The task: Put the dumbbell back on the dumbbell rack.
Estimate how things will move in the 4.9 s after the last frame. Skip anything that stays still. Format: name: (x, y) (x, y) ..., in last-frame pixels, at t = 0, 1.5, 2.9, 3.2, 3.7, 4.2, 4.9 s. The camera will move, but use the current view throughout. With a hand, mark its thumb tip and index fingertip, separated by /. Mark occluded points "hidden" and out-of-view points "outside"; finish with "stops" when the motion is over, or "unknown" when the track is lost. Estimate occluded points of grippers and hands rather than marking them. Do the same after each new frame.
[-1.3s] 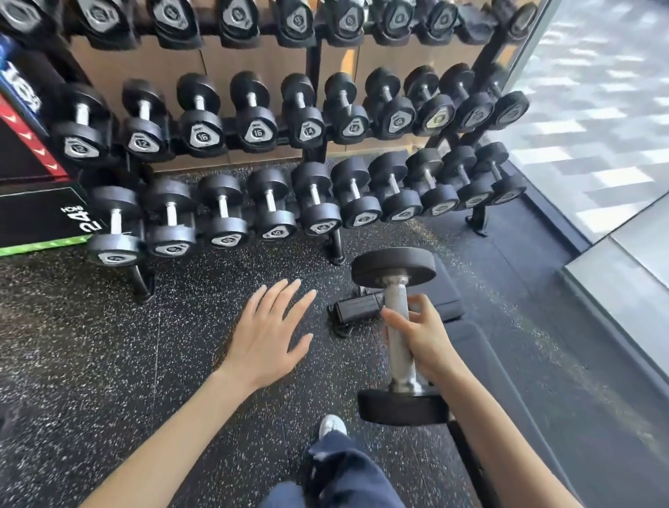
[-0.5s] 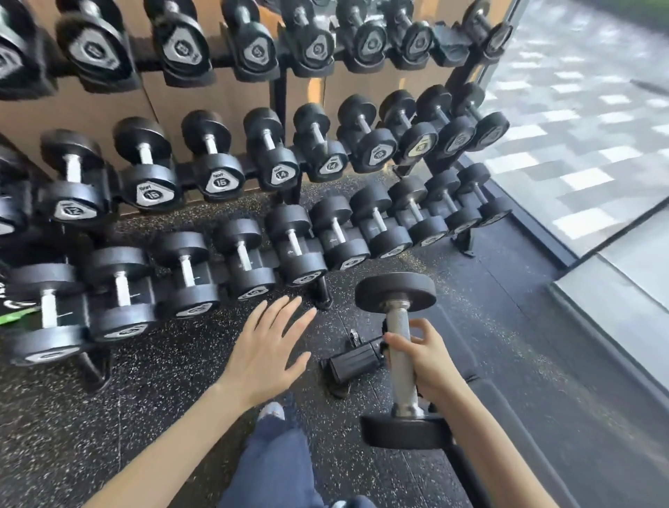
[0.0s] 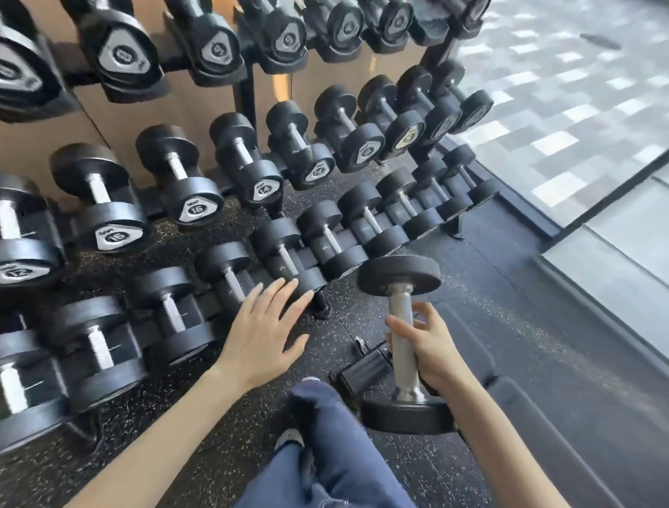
small black dumbbell marked 2: (403, 344) (472, 144) (598, 58) (618, 53) (613, 43) (575, 7) outside
left hand: (303, 334)/(302, 295) (419, 135)/(424, 123) (540, 74)/(531, 64) (557, 66)/(550, 58) (563, 57)/(551, 51) (551, 26)/(532, 27) (515, 5)/(501, 3)
right hand: (384, 318)/(398, 309) (466, 131)/(476, 133) (583, 53)/(590, 46) (603, 48)/(607, 43) (599, 41)/(597, 38) (565, 13)/(565, 3) outside

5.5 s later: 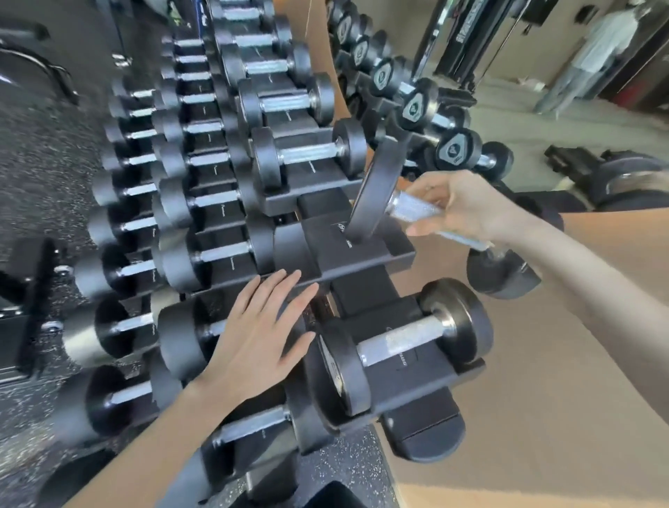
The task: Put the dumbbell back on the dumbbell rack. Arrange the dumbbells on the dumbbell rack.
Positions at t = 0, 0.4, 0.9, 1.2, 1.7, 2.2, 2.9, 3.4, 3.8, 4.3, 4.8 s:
small black dumbbell marked 2: (439, 223) (360, 224) (347, 227) (344, 222) stops
left hand: (310, 329)/(307, 288) (295, 323)/(284, 288) (303, 329)/(284, 303) (290, 330)/(279, 296) (236, 361)/(257, 320) (143, 457)/(192, 400) outside/(23, 444) (261, 338)/(301, 306) (336, 346)/(356, 326) (333, 328)/(348, 316) (245, 288)/(266, 280)
right hand: (405, 234)/(400, 205) (338, 235)/(325, 221) (330, 242)/(315, 231) (362, 247)/(349, 222) (389, 395)/(415, 355) outside outside (315, 447)/(367, 424) (350, 387)/(389, 380) (340, 356)/(374, 358) (309, 428)/(349, 401)

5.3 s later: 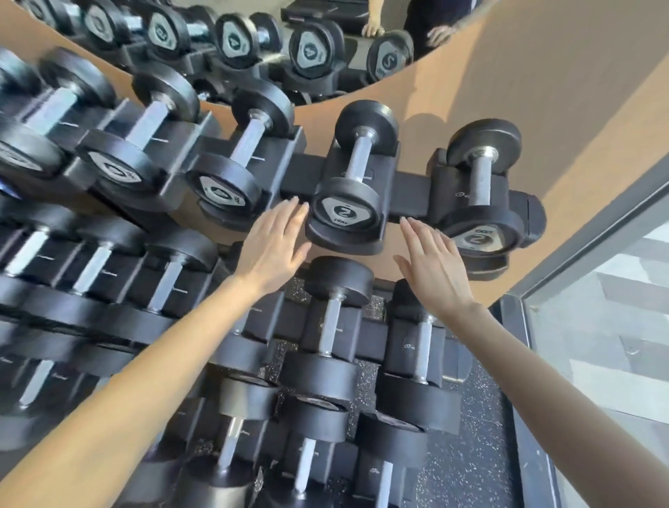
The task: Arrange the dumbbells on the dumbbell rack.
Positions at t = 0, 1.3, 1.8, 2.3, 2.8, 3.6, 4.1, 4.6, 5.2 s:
left hand: (309, 241)/(300, 207) (353, 192)/(354, 178) (320, 202)/(323, 198) (344, 190)/(341, 181) (324, 198)/(328, 197) (237, 271)/(234, 237) (181, 279)/(181, 244) (227, 182)/(228, 152) (215, 175)/(211, 164)
right hand: (403, 265)/(408, 226) (364, 222)/(377, 213) (359, 205)/(366, 185) (362, 221)/(371, 208) (367, 208)/(374, 190) (331, 260)/(348, 219) (276, 286)/(287, 248) (249, 208)/(269, 179) (242, 196)/(250, 178)

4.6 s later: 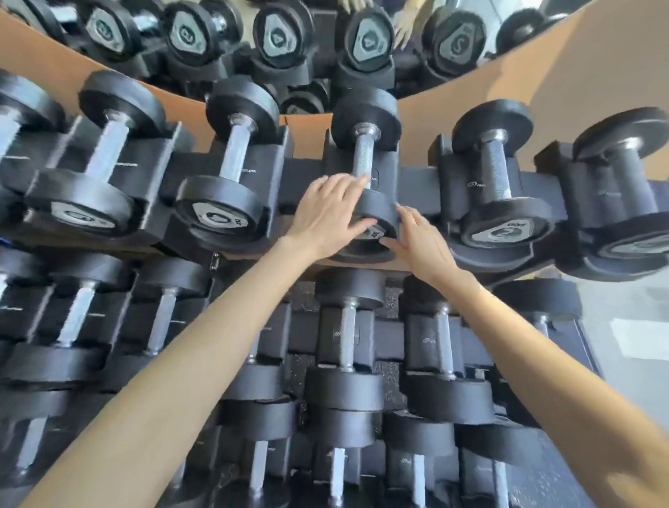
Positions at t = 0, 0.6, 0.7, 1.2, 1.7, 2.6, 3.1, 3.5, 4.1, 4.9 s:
black dumbbell marked 4: (235, 152) (235, 152) (235, 152) (235, 152) (235, 152) (235, 152) (235, 152) (235, 152) (235, 152) (219, 150)
left hand: (372, 219)/(359, 181) (347, 210)/(334, 197) (335, 214)/(327, 206) (389, 217)/(376, 191) (329, 198)/(329, 195) (339, 198)/(339, 190) (312, 233)/(313, 211) (227, 352)/(221, 307) (169, 330)/(172, 284) (199, 186)/(214, 170)
right hand: (381, 241)/(396, 204) (381, 230)/(389, 208) (384, 225)/(386, 203) (368, 241)/(383, 217) (372, 219)/(379, 194) (358, 204)/(359, 188) (364, 235)/(384, 196) (342, 341)/(350, 289) (265, 325)/(274, 273) (236, 202)/(236, 183)

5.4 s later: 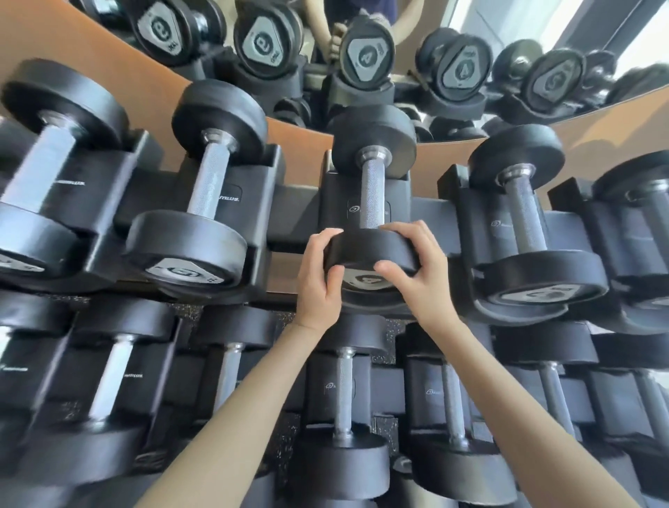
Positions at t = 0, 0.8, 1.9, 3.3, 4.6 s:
left hand: (334, 260)/(341, 227) (313, 261)/(321, 229) (339, 267)/(321, 237) (58, 478)/(75, 390) (139, 248)/(142, 213)
right hand: (373, 257)/(380, 230) (331, 256)/(369, 237) (396, 273)/(421, 233) (221, 442)/(249, 372) (140, 249)/(174, 201)

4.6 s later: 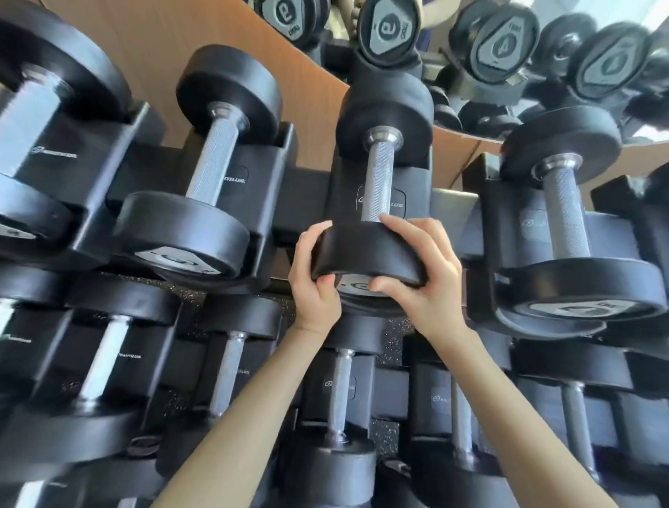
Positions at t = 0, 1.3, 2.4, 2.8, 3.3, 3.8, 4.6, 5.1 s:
left hand: (325, 259)/(329, 221) (295, 240)/(324, 214) (316, 244)/(321, 216) (361, 250)/(354, 210) (348, 249)/(352, 220) (379, 285)/(353, 223) outside outside
right hand: (371, 269)/(385, 213) (369, 267)/(380, 215) (352, 259)/(361, 215) (413, 282)/(419, 227) (389, 256)/(396, 222) (416, 306)/(448, 244) outside outside

